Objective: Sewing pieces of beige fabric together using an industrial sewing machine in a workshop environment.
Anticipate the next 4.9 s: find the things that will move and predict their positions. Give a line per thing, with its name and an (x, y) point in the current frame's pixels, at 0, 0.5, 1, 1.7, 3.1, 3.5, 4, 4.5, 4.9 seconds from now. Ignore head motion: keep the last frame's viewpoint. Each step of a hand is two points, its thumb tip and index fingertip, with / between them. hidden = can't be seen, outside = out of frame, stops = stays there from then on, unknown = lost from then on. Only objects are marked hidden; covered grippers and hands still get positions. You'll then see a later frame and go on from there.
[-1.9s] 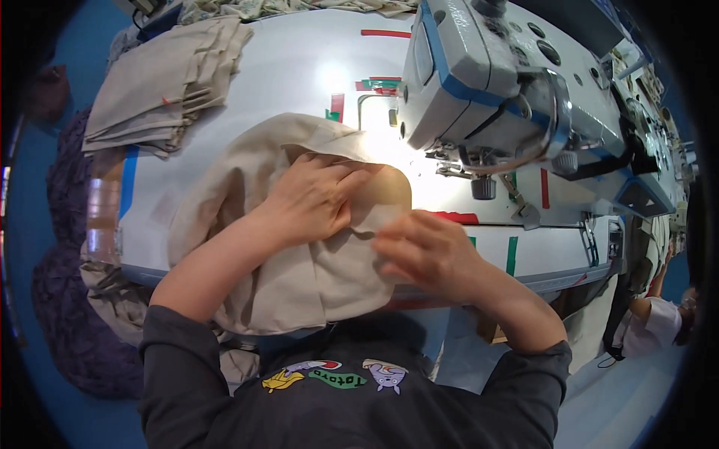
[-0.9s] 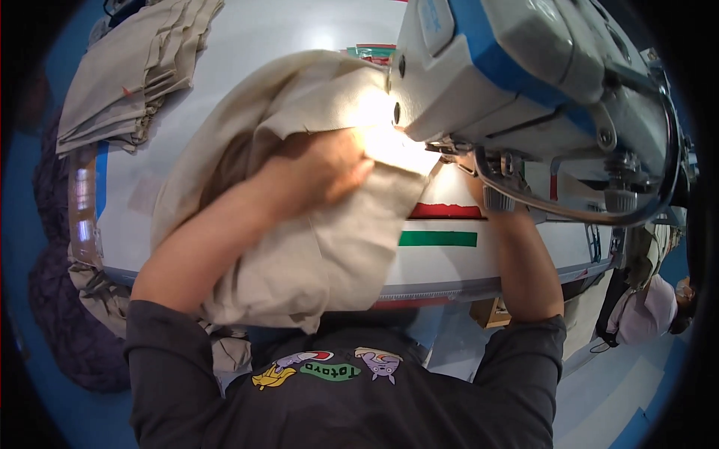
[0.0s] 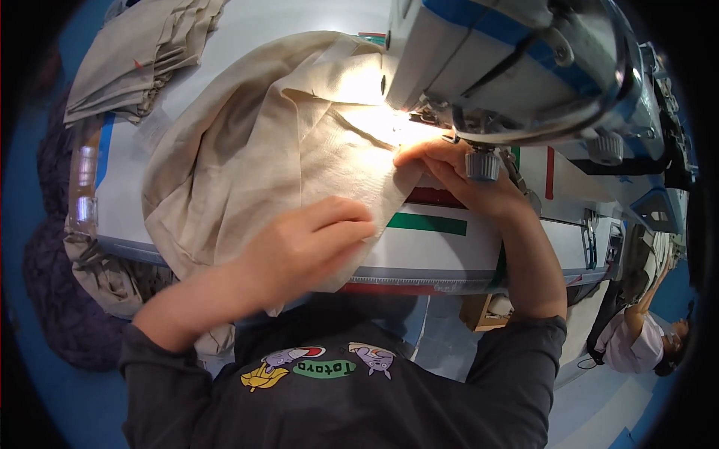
large beige garment: (275, 168) (270, 162) (270, 161) (264, 164) (289, 180) (283, 181) (289, 203) (290, 210) (300, 204)
left hand: (361, 264)/(375, 241) (361, 216)/(356, 210) (373, 220)/(364, 214) (353, 193)/(333, 202) (393, 188)/(402, 150) (391, 177)/(398, 139) (311, 260)/(280, 243) (348, 247)/(355, 228) (372, 205)/(393, 194)
right hand: (425, 171)/(408, 161) (417, 163)/(413, 153) (414, 164)/(414, 161) (406, 152)/(412, 152) (417, 156)/(432, 128) (413, 192)/(433, 163) (312, 323)/(307, 292) (350, 330)/(343, 326) (501, 201)/(531, 172)

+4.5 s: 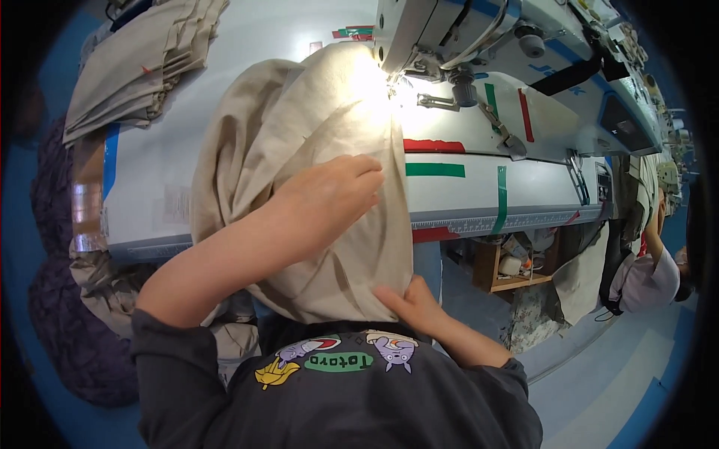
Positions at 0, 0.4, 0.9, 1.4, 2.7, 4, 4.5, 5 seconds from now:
large beige garment: (309, 180) (317, 175) (319, 163) (317, 160) (320, 157) (323, 166) (323, 161) (319, 170)
metal thread snips: (502, 132) (503, 132) (459, 154) (417, 120) (412, 137) hidden hidden hidden
left hand: (367, 202)/(371, 184) (380, 168)/(398, 155) (378, 169)/(407, 145) (375, 166)/(404, 129) (372, 154)/(400, 127) (358, 186)/(383, 134) (332, 142)/(335, 99) (346, 157)/(353, 123)
right hand: (378, 289)/(369, 290) (491, 152)/(511, 124) (448, 192)/(463, 145) (409, 158)/(405, 136) (432, 140)/(433, 130) (410, 185)/(399, 162) (403, 225)/(392, 226) (399, 280)/(402, 282)

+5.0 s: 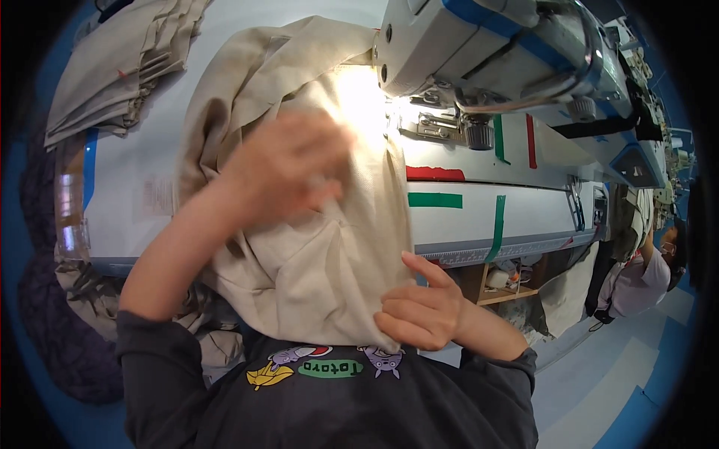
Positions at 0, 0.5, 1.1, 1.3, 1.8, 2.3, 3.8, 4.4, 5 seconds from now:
large beige garment: (303, 196) (298, 211) (308, 228) (314, 240) (299, 215) (299, 205) (304, 202) (298, 206) (353, 209)
hemmed beige fabric panel: (112, 62) (112, 62) (112, 62) (112, 62) (112, 62) (112, 62) (112, 62) (106, 47) (244, 213)
left hand: (334, 181)/(343, 143) (318, 425)/(339, 401) (324, 356)/(336, 307) (322, 333)/(335, 278) (299, 237)/(288, 215) (117, 83)/(117, 64) (110, 138)/(116, 107) unknown
right hand: (386, 313)/(389, 316) (355, 351)/(353, 349) (361, 311)/(365, 290) (381, 362)/(371, 357) (372, 350)/(367, 345) (380, 321)/(378, 320) (396, 315)/(384, 302) (389, 304)/(378, 302) (370, 325)/(366, 324)

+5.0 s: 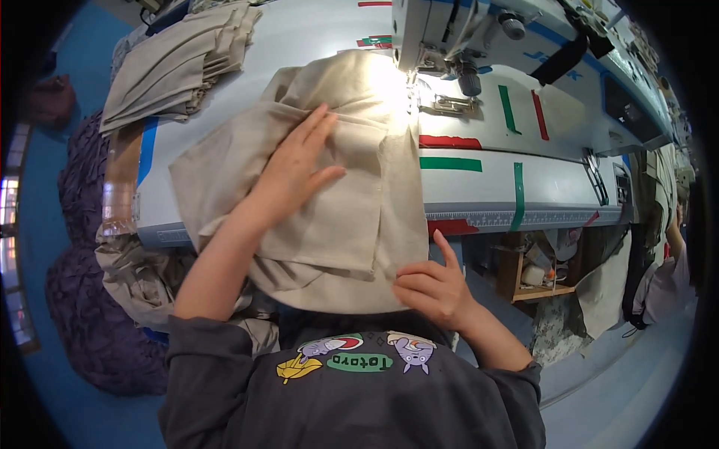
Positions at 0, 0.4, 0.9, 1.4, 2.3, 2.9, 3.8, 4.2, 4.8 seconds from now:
large beige garment: (388, 180) (399, 188) (352, 70) (341, 102) (335, 106) (326, 107) stops
hemmed beige fabric panel: (292, 185) (301, 190) (365, 210) (316, 205) (318, 214) (324, 212) (321, 200) stops
left hand: (335, 164)/(342, 119) (347, 144)/(345, 130) (389, 143)/(412, 131) (393, 151)/(378, 141) (414, 152)/(398, 140) (412, 142)/(404, 132) (394, 151)/(412, 135) (395, 156)/(413, 134) (402, 170)/(419, 131)
right hand: (404, 293)/(399, 289) (398, 293)/(397, 288) (386, 327)/(372, 275) (418, 259)/(401, 236) (429, 274)/(415, 259) (425, 297)/(427, 281) (414, 247)/(430, 263) (417, 245)/(433, 262) (445, 240)/(452, 226)

